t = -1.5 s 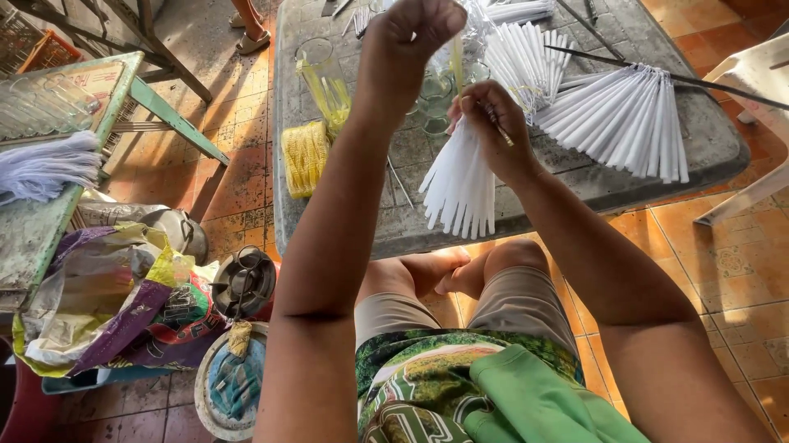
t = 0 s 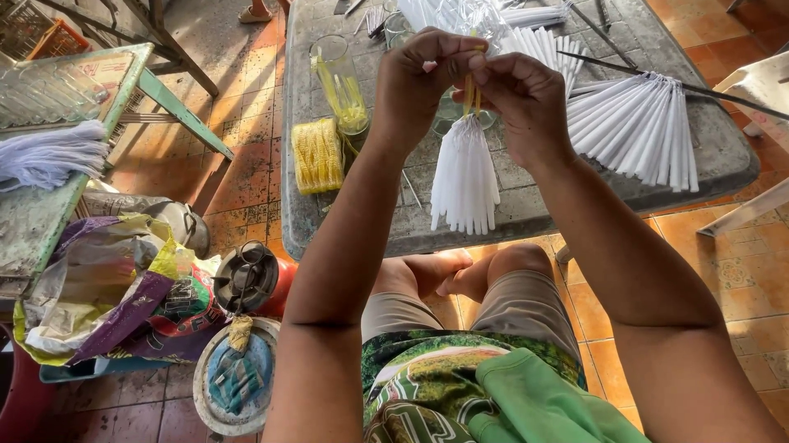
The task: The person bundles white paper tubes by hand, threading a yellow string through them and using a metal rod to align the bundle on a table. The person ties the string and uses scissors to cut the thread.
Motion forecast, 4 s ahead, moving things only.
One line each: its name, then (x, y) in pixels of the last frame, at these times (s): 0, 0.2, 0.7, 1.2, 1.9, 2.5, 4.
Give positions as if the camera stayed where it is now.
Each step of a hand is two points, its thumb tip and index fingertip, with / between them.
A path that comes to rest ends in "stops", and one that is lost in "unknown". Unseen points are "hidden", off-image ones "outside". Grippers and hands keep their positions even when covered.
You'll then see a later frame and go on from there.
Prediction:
bundle of white tubes: (465, 176) (464, 177) (465, 177) (475, 192) (462, 189) (464, 193) (460, 201)
short yellow string: (471, 92) (468, 94) (483, 88) (530, 43) (530, 90) (530, 127) (466, 124)
left hand: (478, 59)/(480, 47) (476, 59)/(477, 47) (493, 55)/(507, 34) (510, 76)/(512, 60) (513, 79)/(512, 78) (520, 121)/(526, 119) (458, 129)/(464, 128)
right hand: (477, 76)/(477, 71) (475, 81)/(474, 71) (475, 59)/(483, 56) (515, 59)/(519, 50) (516, 71)/(521, 67) (514, 107)/(500, 109) (473, 122)/(474, 119)

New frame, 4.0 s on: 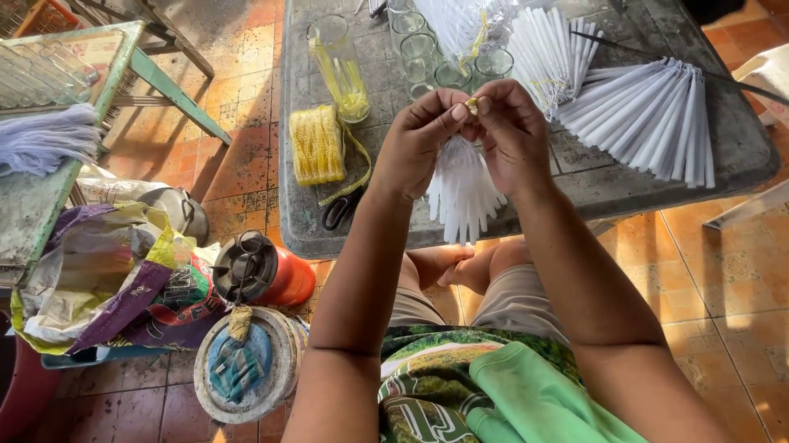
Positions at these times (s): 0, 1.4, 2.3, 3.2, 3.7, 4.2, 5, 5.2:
bundle of white tubes: (464, 188) (468, 190) (463, 185) (499, 176) hidden hidden hidden hidden
short yellow string: (472, 106) (486, 96) (470, 78) (529, 64) hidden hidden hidden hidden
left hand: (464, 111)/(469, 110) (477, 107)/(477, 104) (456, 120)/(451, 118) (448, 103)/(454, 107) (416, 197)/(413, 197) (416, 194)/(414, 197) (418, 192)/(415, 192) (423, 197)/(421, 196)
right hand: (479, 104)/(480, 100) (500, 95)/(503, 91) (460, 105)/(466, 97) (515, 67)/(521, 88) unknown

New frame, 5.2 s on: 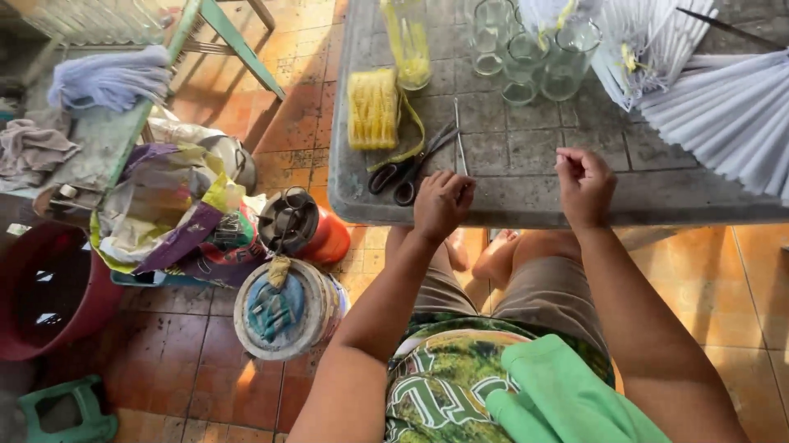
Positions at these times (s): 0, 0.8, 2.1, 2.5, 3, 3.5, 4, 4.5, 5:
thin metal needle rod: (460, 135) (460, 135) (460, 135) (460, 135) (468, 143) (506, 147) (490, 167) (486, 173) (486, 175)
short yellow string: hidden (396, 32) (487, 197) (398, 204) (457, 165) (452, 143) (454, 204) stops
left hand: (473, 186)/(471, 185) (393, 39)/(390, 52) (466, 220)/(468, 233) (478, 229)/(479, 198) (454, 170)/(452, 171) (445, 144)/(449, 149) (466, 150)/(466, 148) stops
right hand: (562, 156)/(560, 153) (562, 163)/(559, 160) (513, 184)/(515, 182) (457, 218)/(460, 219) (468, 166)/(475, 158) (544, 173)/(536, 155) (508, 198)/(504, 187) (501, 199)/(498, 187) (499, 201)/(499, 187)

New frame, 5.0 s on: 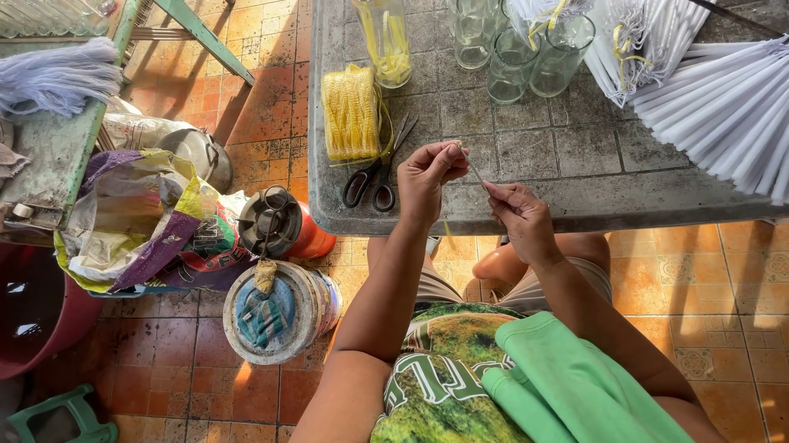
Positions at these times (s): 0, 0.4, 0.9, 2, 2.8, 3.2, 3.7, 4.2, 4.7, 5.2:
bundle of white tubes: (725, 113) (725, 113) (725, 113) (750, 104) (781, 104) (623, 160) (591, 155) (611, 170) (587, 195) (572, 174)
long dark stick: (742, 20) (742, 20) (742, 20) outside outside outside (719, 118) (740, 123) (724, 132) (741, 148)
thin metal needle rod: (476, 172) (463, 164) (473, 128) stops
short yellow string: (445, 212) (437, 153) (399, 120) stops
left hand: (453, 147)/(456, 145) (425, 132)/(426, 132) (457, 185)/(462, 176) (455, 180)/(459, 177) (519, 99)/(531, 65) (505, 58)/(512, 31) (468, 95)/(463, 87) (515, 92)/(535, 84) (686, 119)/(699, 108) (642, 123)/(630, 108)
right hand: (490, 198)/(490, 184) (492, 183)/(478, 171) (495, 117)/(512, 75) outside outside outside (717, 124)/(718, 96) (711, 130)/(701, 88) (712, 134)/(726, 109) outside

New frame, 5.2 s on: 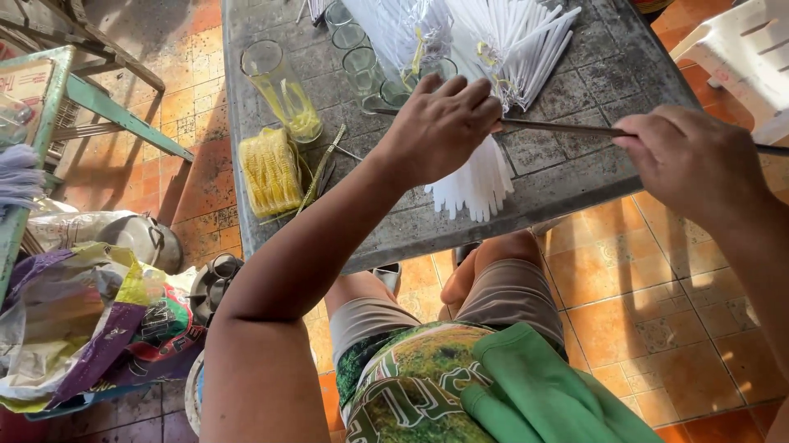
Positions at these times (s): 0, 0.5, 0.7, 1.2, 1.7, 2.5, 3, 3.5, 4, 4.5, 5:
bundle of white tubes: (472, 176) (471, 163) (472, 158) (467, 169) (486, 169) (473, 150) (464, 156) (454, 161) (424, 166) (413, 173) (403, 174)
long dark stick: (579, 129) (586, 127) (585, 112) (544, 128) (573, 126) (575, 97) (560, 101) (545, 106) (536, 100) (532, 102) (570, 118)
thin metal needle rod: (348, 153) (348, 153) (348, 153) (374, 160) (390, 165) (372, 119) (374, 122) (380, 125) (376, 123) (430, 118) (408, 98)
short yellow string: (323, 166) (323, 166) (323, 166) (323, 166) (320, 181) (311, 225) (308, 221) (322, 209) (316, 219) (356, 232) (390, 242)
left hand: (499, 124)/(487, 115) (448, 111)/(460, 91) (449, 106)/(448, 103) (449, 115)/(451, 119) (360, 158)/(361, 154) (326, 129)/(325, 127) (330, 129)/(327, 129) (333, 130)/(333, 128) (330, 129)/(335, 123) (382, 143)/(379, 141) (358, 147)/(365, 145)
right hand: (622, 137)/(623, 124) (673, 143)/(673, 129) (697, 116)/(681, 111) (585, 133)/(580, 115) (605, 126)/(610, 117) (585, 100)/(594, 93) (575, 100)/(584, 94) (560, 104)/(569, 99) (538, 97)/(546, 95) (503, 107)/(507, 103) (591, 106)/(589, 98)

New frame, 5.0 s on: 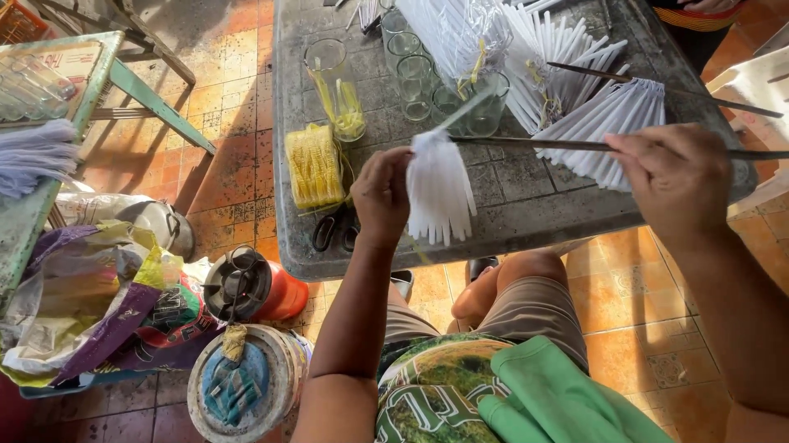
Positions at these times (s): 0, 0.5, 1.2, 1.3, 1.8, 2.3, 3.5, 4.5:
bundle of white tubes: (438, 187) (408, 174) (394, 180) (396, 179) (431, 202) (429, 213) (421, 204) (435, 199)
long dark stick: (610, 148) (623, 119) (430, 136) (431, 139) (366, 125) stops
thin metal needle rod: (454, 117) (419, 97) (401, 113) (411, 113) (471, 143) hidden (371, 206) (376, 222)
short yellow string: (419, 250) (376, 249) (361, 254) (362, 253) (352, 221) (383, 128) (469, 158) (444, 109)
left hand: (398, 157)/(405, 156) (376, 137)/(378, 138) (363, 155)/(360, 152) (370, 149)/(366, 147) (416, 144)/(416, 122) (478, 177)/(506, 169) (376, 219)/(386, 207) (446, 102)/(447, 94)
right hand: (620, 141)/(620, 132) (593, 142)/(592, 135) (478, 191)/(461, 169) (469, 177)/(455, 159) (415, 160)/(412, 149) (414, 145)/(414, 134) (416, 139)/(408, 133) (437, 89)/(403, 94)

